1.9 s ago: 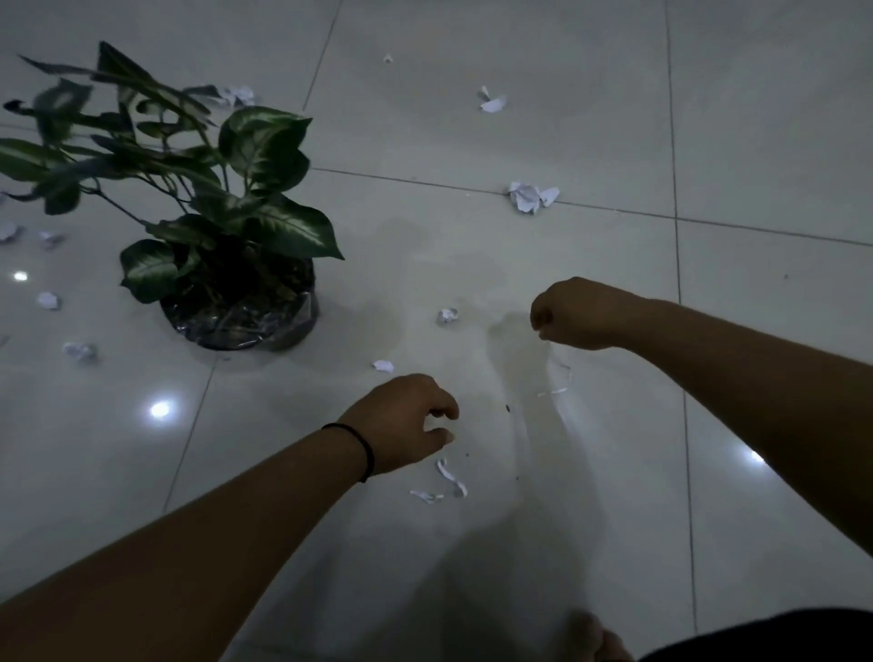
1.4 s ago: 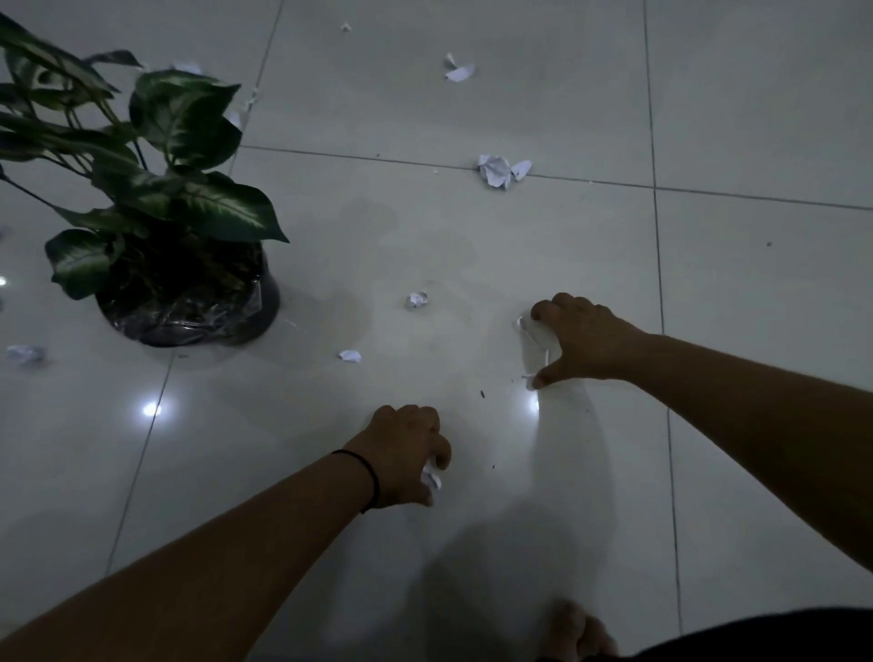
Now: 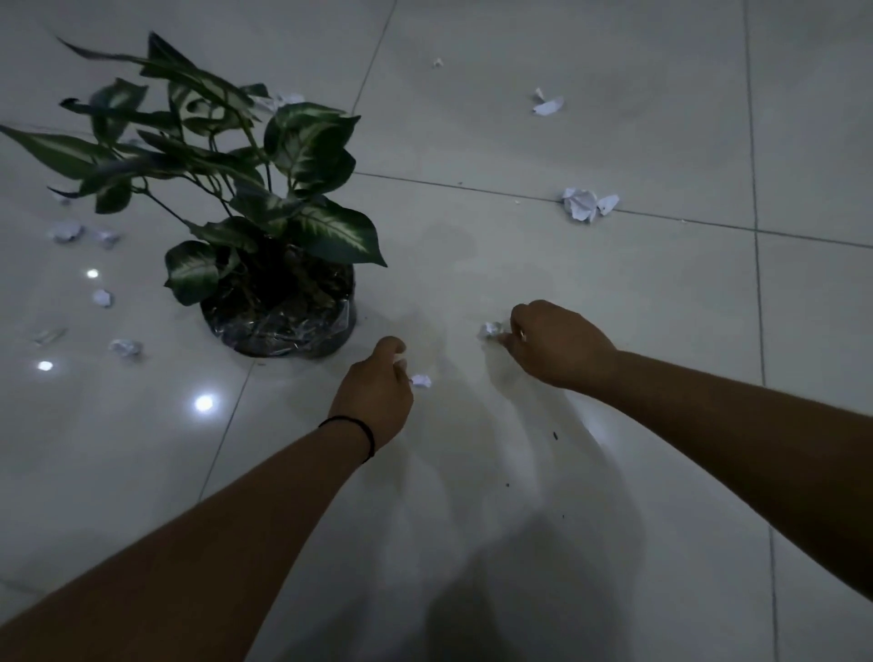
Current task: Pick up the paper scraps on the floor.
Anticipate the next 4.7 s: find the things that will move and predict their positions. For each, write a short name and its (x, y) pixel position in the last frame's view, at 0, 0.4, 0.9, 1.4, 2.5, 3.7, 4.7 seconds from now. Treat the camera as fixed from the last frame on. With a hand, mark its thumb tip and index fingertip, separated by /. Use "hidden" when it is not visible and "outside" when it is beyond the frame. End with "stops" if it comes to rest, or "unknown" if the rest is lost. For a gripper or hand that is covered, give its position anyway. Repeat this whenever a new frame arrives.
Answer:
left hand: (395, 358)/(403, 348) (437, 383)/(422, 383) (335, 396)/(343, 384) outside/(4, 329) outside outside outside
right hand: (497, 325)/(522, 332) (486, 337)/(498, 327) (456, 354)/(446, 357) (209, 403)/(252, 412) (56, 342)/(85, 336) (42, 238)/(48, 234) (83, 290)/(104, 290)

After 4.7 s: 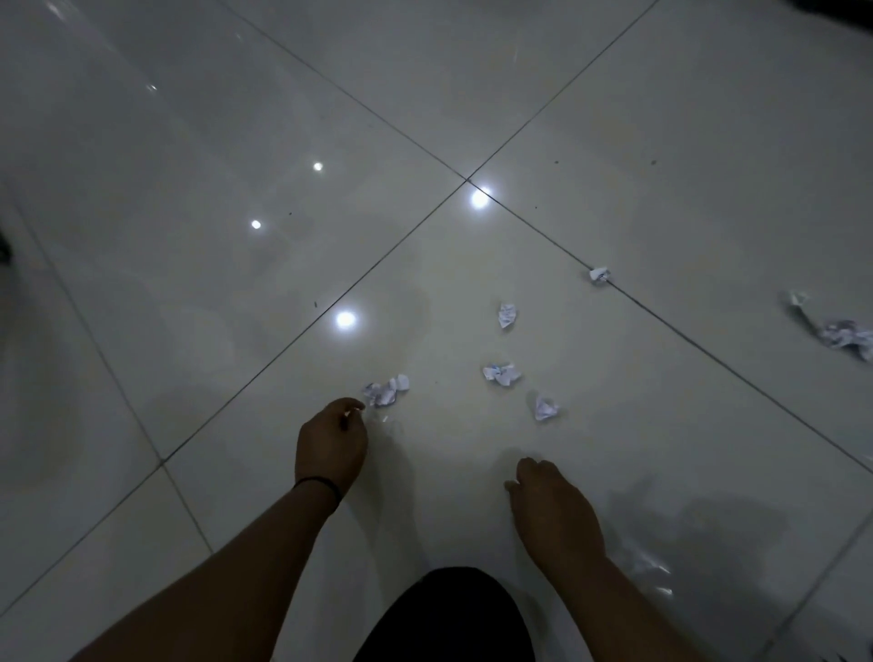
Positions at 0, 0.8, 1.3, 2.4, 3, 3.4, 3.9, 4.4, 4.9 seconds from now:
crumpled white paper scraps: (599, 274) (599, 274) (599, 274) (599, 274) (646, 283) (836, 360) outside outside outside
left hand: (348, 412)/(358, 409) (403, 362)/(410, 359) (459, 320)/(471, 332) (603, 274)/(582, 256) (661, 276)/(651, 284) outside/(868, 383) unknown
right hand: (511, 480)/(523, 480) (532, 403)/(544, 392) (510, 358)/(519, 353) (651, 351)/(655, 365) (811, 286)/(795, 302) outside unknown

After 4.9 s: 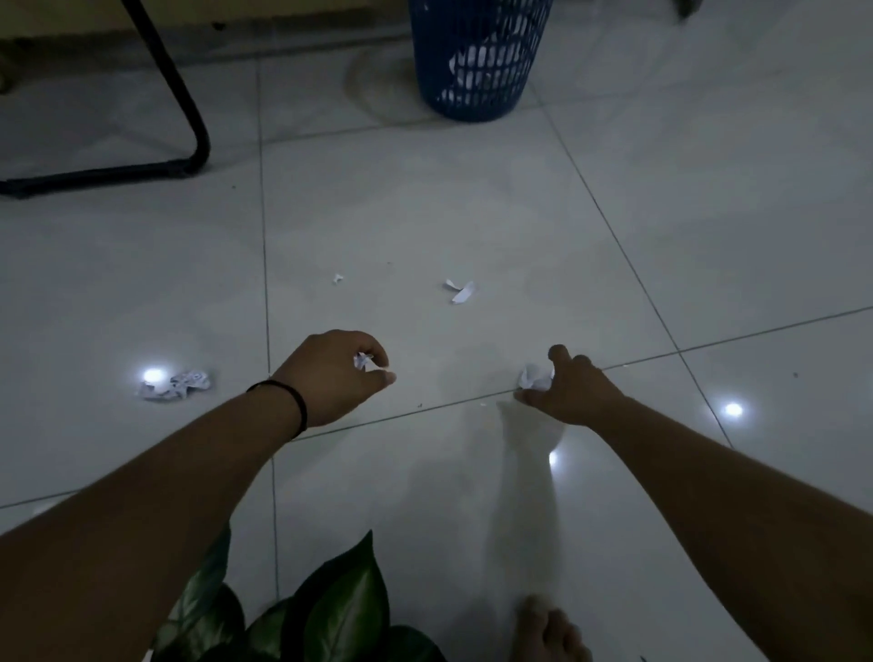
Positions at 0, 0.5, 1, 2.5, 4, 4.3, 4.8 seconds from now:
crumpled white paper scraps: (364, 362) (358, 379) (290, 395) hidden hidden hidden outside
long crumpled paper scrap: (179, 385) (179, 385) (179, 385) (179, 385) (164, 398) hidden hidden
large crumpled paper wad: (535, 377) (557, 376) (550, 373) (297, 404) (362, 341) (364, 237) (470, 179)
left hand: (398, 367)/(388, 362) (387, 382)/(378, 373) (312, 397)/(302, 398) (130, 428)/(147, 430) (164, 368)/(157, 391) (68, 344)/(67, 328) outside
right hand: (514, 392)/(551, 360) (554, 405)/(556, 379) (539, 373)/(559, 375) (256, 417)/(285, 412) (317, 349)/(348, 354) (309, 244)/(358, 251) (320, 222)/(424, 226)

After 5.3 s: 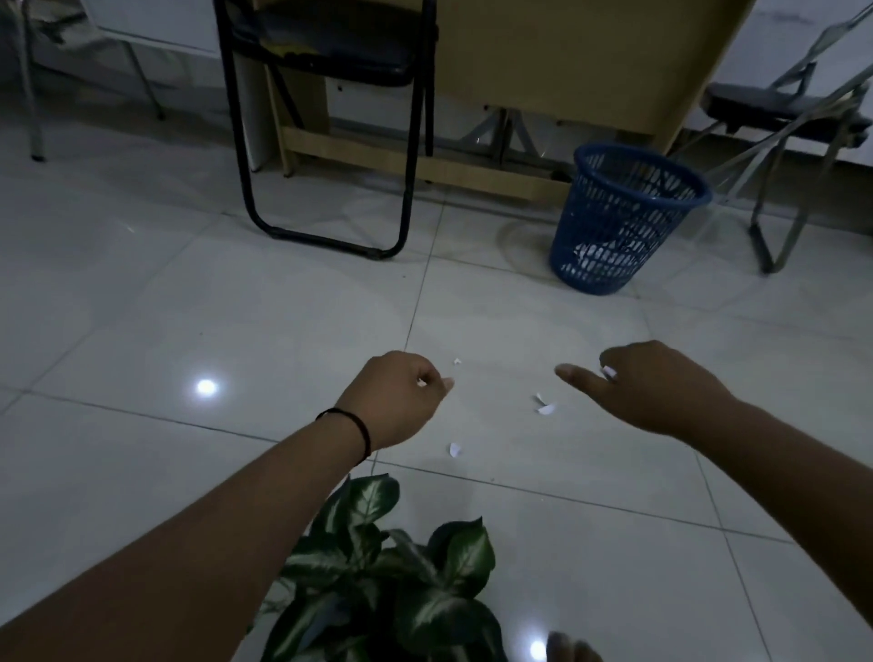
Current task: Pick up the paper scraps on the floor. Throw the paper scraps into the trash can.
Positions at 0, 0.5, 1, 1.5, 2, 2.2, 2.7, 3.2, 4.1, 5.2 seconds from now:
crumpled white paper scraps: (421, 382) hidden hidden hidden hidden hidden (429, 359) hidden hidden outside
large crumpled paper wad: (608, 371) hidden hidden hidden hidden hidden hidden (550, 386) outside outside
left hand: (450, 368)/(440, 390) (468, 422)/(452, 411) (478, 448)/(461, 422) (453, 424)/(448, 429) (466, 368)/(451, 348) (462, 360)/(453, 362) (437, 353)/(436, 365) (398, 345)/(371, 381) outside outside
right hand: (562, 362)/(623, 391) (567, 389)/(576, 396) (540, 398)/(555, 388) (542, 397)/(530, 390) (521, 389)/(524, 401) (520, 389)/(523, 401) (520, 385)/(523, 389) (535, 387)/(544, 398) outside outside

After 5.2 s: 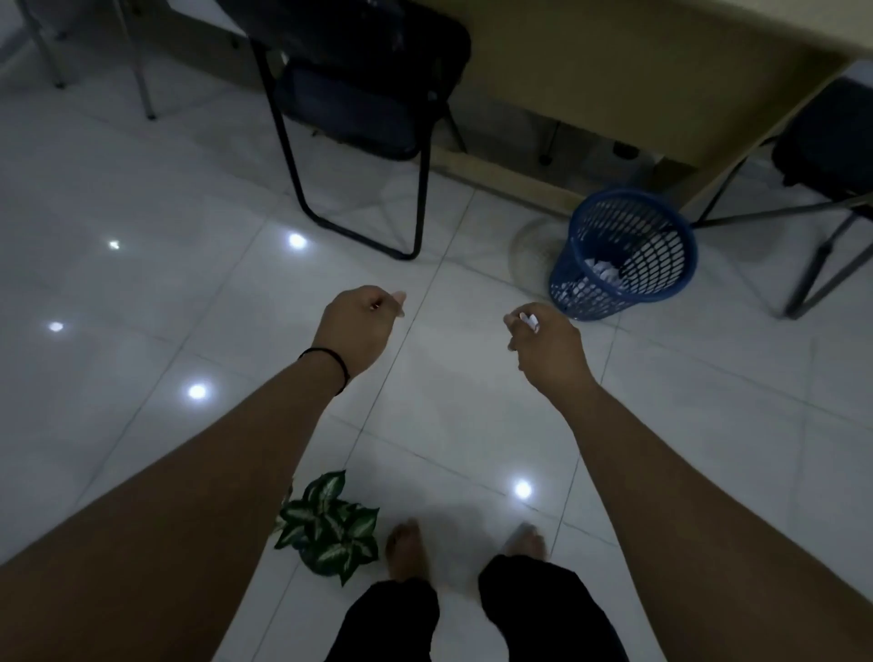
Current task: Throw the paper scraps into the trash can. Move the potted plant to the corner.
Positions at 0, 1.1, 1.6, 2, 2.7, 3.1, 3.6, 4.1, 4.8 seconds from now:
crumpled white paper scraps: (377, 306) (755, 169) (702, 185) (664, 210) hidden hidden hidden hidden hidden
large crumpled paper wad: (528, 322) (869, 209) (801, 199) (720, 228) hidden hidden hidden hidden hidden
left hand: (399, 289)/(403, 313) (750, 190)/(776, 173) (701, 172)/(718, 164) (672, 209)/(674, 209) (654, 213)/(640, 227) (649, 223)/(657, 220) (577, 279)/(578, 271) (452, 521)/(456, 518) (368, 601)/(368, 597)
right hand: (512, 315)/(506, 328) (854, 193)/(853, 214) (794, 185)/(791, 186) (716, 214)/(713, 219) (713, 210)/(688, 218) (716, 208)/(686, 221) (625, 243)/(606, 262) (479, 429)/(474, 440) (371, 495)/(366, 491)

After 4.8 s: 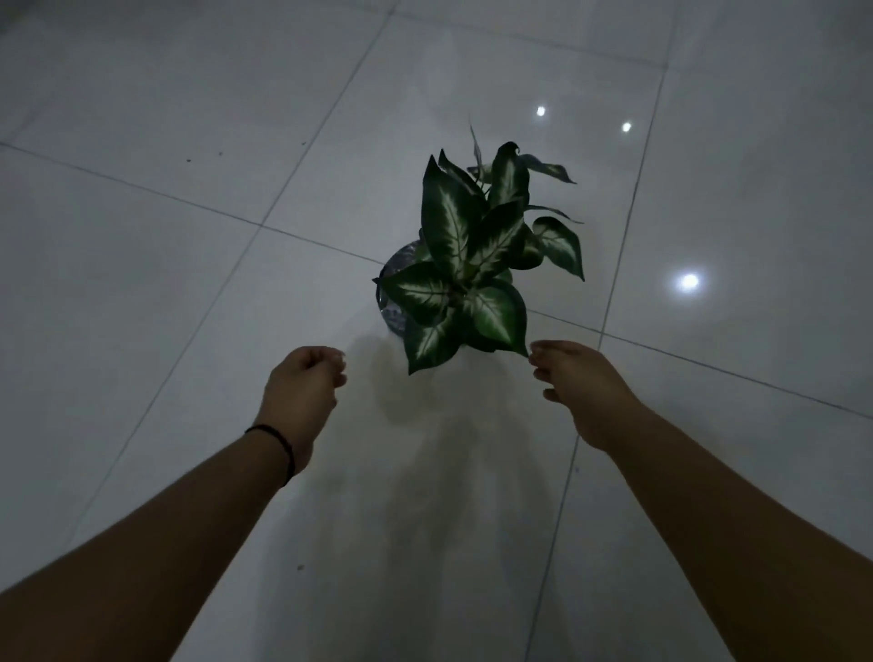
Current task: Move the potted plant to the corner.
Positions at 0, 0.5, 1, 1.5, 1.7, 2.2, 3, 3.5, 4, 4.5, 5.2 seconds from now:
potted plant with green leaves: (464, 273) (464, 273) (459, 258) (434, 264) (380, 270) hidden hidden hidden hidden hidden hidden
left hand: (337, 359)/(346, 357) (374, 276)/(378, 265) (388, 288)/(403, 285) (354, 303)/(372, 298) (290, 336)/(317, 321) unknown
right hand: (531, 348)/(528, 342) (502, 275)/(481, 285) (488, 283)/(477, 277) (480, 281)/(466, 270) (466, 274)/(437, 271) unknown

